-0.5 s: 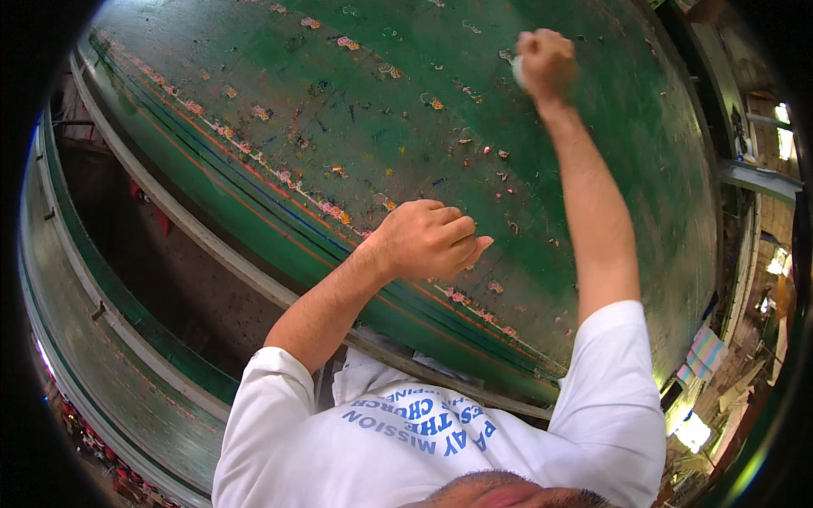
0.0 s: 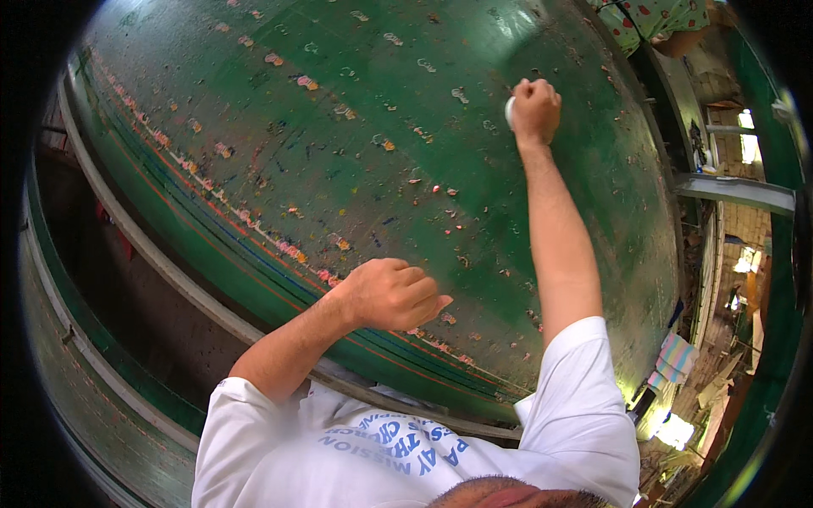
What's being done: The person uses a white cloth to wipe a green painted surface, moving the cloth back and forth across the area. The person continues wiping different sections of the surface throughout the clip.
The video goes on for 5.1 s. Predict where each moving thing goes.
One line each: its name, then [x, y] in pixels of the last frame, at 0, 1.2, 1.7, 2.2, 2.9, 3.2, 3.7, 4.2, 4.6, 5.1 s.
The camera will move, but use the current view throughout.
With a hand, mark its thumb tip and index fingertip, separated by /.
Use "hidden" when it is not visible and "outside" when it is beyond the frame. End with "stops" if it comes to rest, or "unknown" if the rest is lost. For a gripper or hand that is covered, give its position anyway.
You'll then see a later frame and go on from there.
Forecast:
white cloth: [513, 112] [506, 86] [470, 84] [413, 118] [375, 136] [381, 132] [503, 193] [516, 251] [524, 269] [537, 325]
left hand: [442, 294]/[408, 307] [442, 313]/[410, 320] [440, 304]/[408, 313] [437, 288]/[405, 298] [447, 295]/[414, 306] [445, 301]/[406, 316] [438, 306]/[404, 318] [448, 356]/[419, 369] [477, 400]/[459, 411] [491, 408]/[475, 414]
right hand: [523, 80]/[527, 89] [520, 57]/[524, 65] [477, 48]/[483, 58] [414, 76]/[425, 85] [367, 92]/[379, 96] [375, 88]/[389, 94] [514, 157]/[518, 172] [532, 225]/[533, 235] [542, 246]/[540, 253] [550, 307]/[550, 312]

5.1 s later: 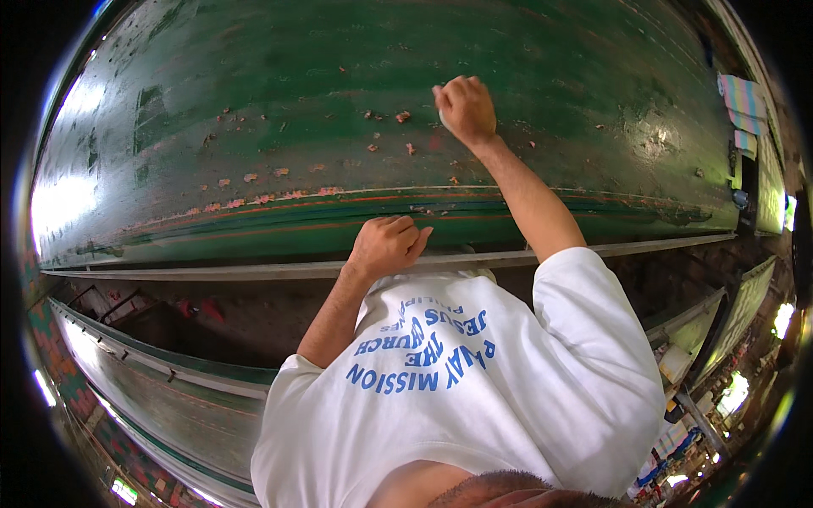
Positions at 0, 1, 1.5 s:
right hand: [438, 90]/[447, 95] [430, 148]/[433, 150] [436, 129]/[444, 127]

